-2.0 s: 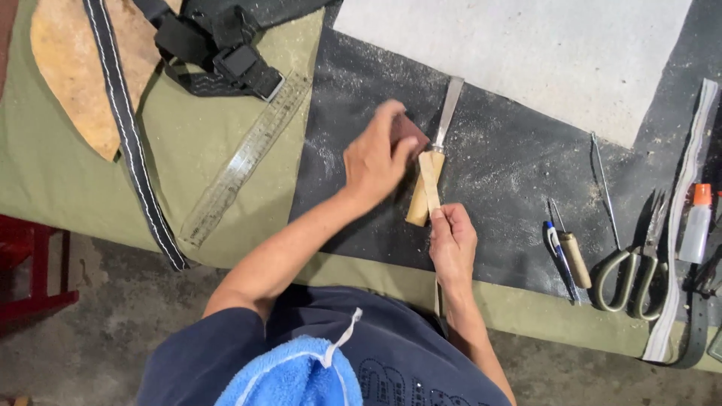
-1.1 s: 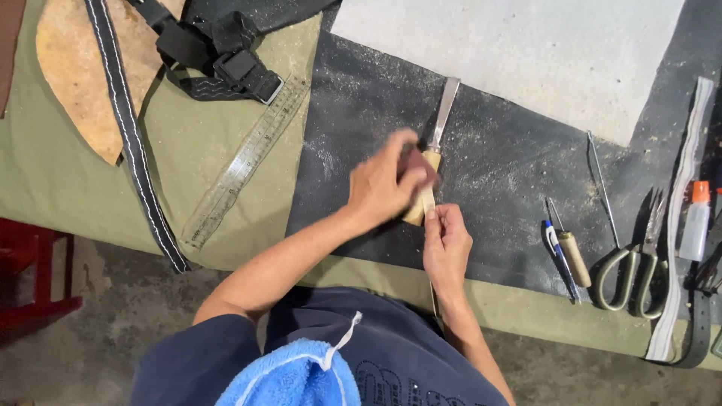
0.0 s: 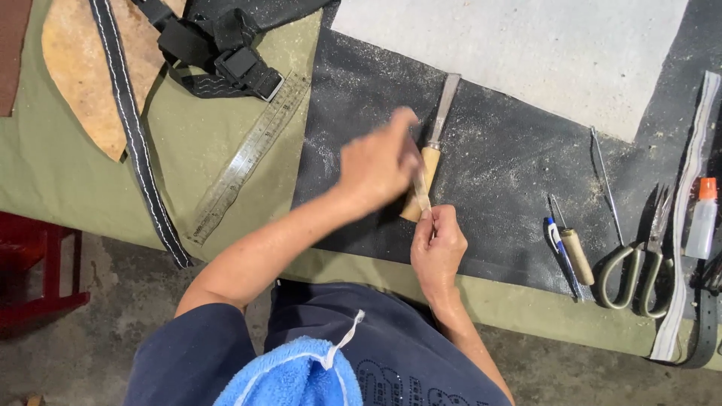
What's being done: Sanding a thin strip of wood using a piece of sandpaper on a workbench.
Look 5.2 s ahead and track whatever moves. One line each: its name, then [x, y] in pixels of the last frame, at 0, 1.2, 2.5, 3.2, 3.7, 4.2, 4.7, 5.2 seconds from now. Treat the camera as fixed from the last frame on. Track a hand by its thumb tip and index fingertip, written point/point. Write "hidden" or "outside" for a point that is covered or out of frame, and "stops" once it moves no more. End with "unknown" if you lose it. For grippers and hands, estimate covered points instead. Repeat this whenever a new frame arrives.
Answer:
reddish-brown sandpaper piece: [411, 158] [420, 152] [430, 183] [415, 150] [423, 159] [421, 150] [418, 141] [437, 184]
thin pale wood strip: [425, 210] [429, 216] [431, 228] [430, 213] [427, 210] [431, 201] [436, 207] [435, 211]
left hand: [412, 161]/[415, 125] [425, 158]/[421, 125] [433, 187]/[427, 154] [419, 158]/[410, 130] [429, 160]/[414, 127] [428, 152]/[419, 124] [432, 142]/[422, 115] [442, 186]/[437, 151]

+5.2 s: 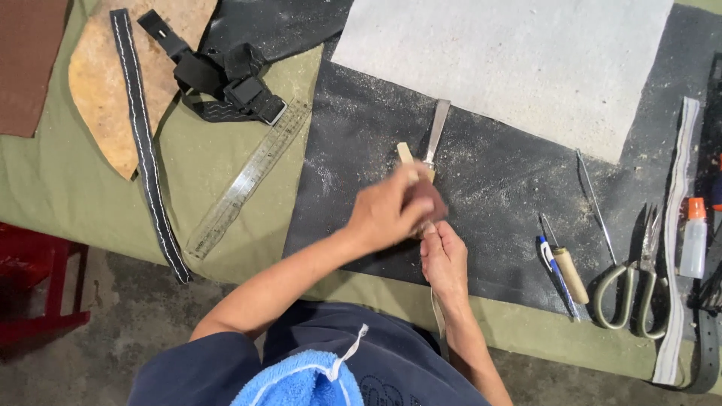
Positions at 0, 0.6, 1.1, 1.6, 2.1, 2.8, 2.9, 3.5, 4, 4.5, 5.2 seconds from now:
reddish-brown sandpaper piece: [429, 202] [401, 159] [398, 145] [428, 190] [419, 174] [426, 197] [423, 191] [429, 185] [421, 178] [403, 174] [397, 223]
thin pale wood strip: [429, 229] [423, 214] [423, 224] [431, 222] [425, 220] [428, 226] [427, 222] [428, 219] [424, 214] [431, 191] [402, 196]
left hand: [433, 204]/[428, 171] [404, 158]/[393, 129] [398, 147]/[388, 117] [434, 190]/[438, 158] [421, 175]/[424, 149] [434, 202]/[434, 169] [427, 191]/[427, 158] [434, 184]/[429, 156] [423, 179]/[422, 152] [404, 166]/[389, 143] [397, 224]/[389, 191]
right hand: [429, 226]/[418, 244] [431, 229]/[418, 240] [435, 242]/[424, 253] [431, 228]/[422, 236] [434, 230]/[423, 240] [432, 230]/[420, 241] [432, 231]/[421, 241] [433, 230]/[421, 240] [432, 227]/[419, 237] [433, 195]/[430, 198] [421, 233]/[413, 237]

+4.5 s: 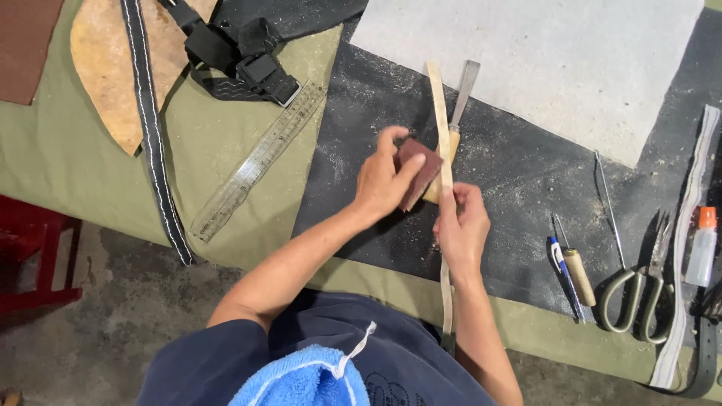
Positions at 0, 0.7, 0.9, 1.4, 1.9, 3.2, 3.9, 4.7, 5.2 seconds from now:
reddish-brown sandpaper piece: [420, 167] [412, 216] [420, 212] [416, 174] [414, 158] [431, 199] [430, 202] [435, 206] [415, 157]
thin pale wood strip: [447, 186] [416, 189] [424, 237] [425, 218] [427, 210] [427, 227] [427, 226] [425, 168] [426, 204]
left hand: [422, 159]/[407, 134] [412, 218]/[406, 183] [420, 212]/[416, 180] [422, 178]/[421, 149] [417, 162]/[413, 133] [432, 205]/[433, 168] [430, 207]/[432, 175] [435, 212]/[435, 178] [415, 156]/[410, 127]
right hand: [449, 190]/[445, 193] [434, 228]/[425, 231] stops

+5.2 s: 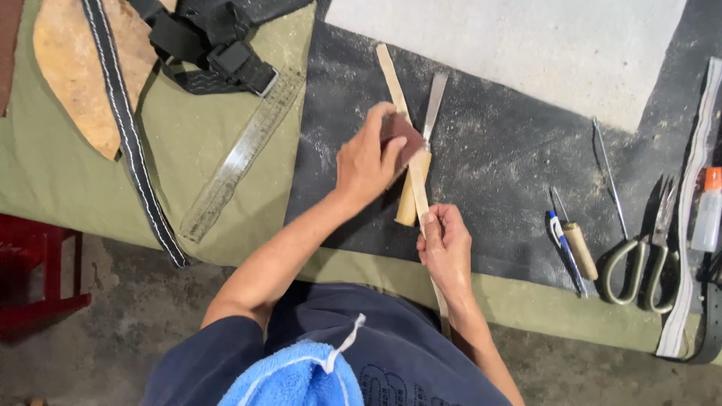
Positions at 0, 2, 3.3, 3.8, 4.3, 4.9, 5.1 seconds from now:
reddish-brown sandpaper piece: [403, 139] hidden [414, 179] [397, 128] [419, 184] [401, 141] [400, 141]
thin pale wood strip: [419, 186] [416, 185] [409, 152] [411, 173] [402, 141] [413, 176] [414, 174]
left hand: [403, 137]/[395, 107] [630, 393]/[638, 316] [416, 176]/[407, 141] [408, 141]/[394, 110] [421, 178]/[415, 142] [409, 150]/[400, 121] [404, 147]/[394, 118]

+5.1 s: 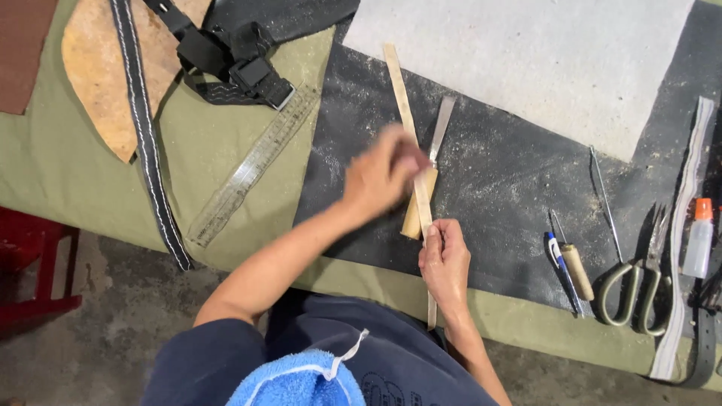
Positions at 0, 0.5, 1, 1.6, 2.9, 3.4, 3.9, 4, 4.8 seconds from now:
reddish-brown sandpaper piece: [411, 157] [430, 193] [409, 153] [411, 144] [404, 144] [431, 185] [411, 152] [421, 172] [409, 156]
thin pale wood strip: [421, 189] [414, 154] [420, 184] [418, 180] [410, 163] [412, 139] [412, 127] [414, 132] [411, 125]
left hand: [415, 163]/[406, 135] [429, 188]/[424, 154] [420, 164]/[409, 136] [419, 155]/[407, 128] [413, 155]/[400, 120] [433, 190]/[422, 153] [418, 160]/[408, 132] [435, 181]/[425, 154] [414, 158]/[412, 131]

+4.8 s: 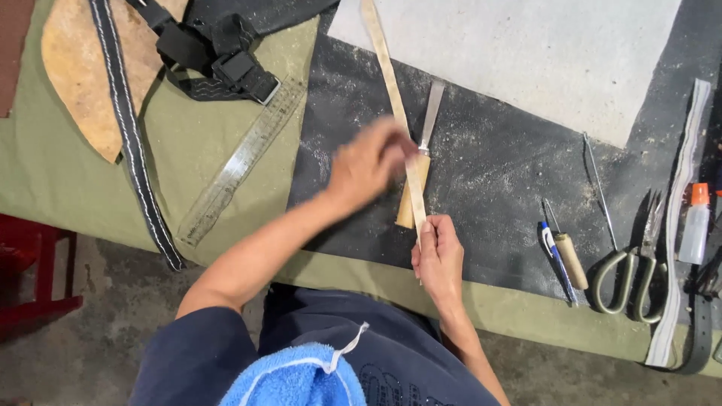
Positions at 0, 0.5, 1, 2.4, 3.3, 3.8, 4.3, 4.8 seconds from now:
reddish-brown sandpaper piece: [398, 149] [424, 198] [392, 136] [421, 187] [419, 169] [394, 122] [425, 184] [399, 136]
thin pale wood strip: [400, 117] [405, 137] [400, 153] [401, 124] [399, 112] [394, 95] [396, 106] [388, 92]
left hand: [403, 151]/[401, 123] [419, 188]/[421, 162] [405, 148]/[399, 125] [424, 180]/[419, 150] [416, 172]/[411, 136] [406, 136]/[399, 113] [425, 176]/[424, 150] [408, 150]/[404, 122]

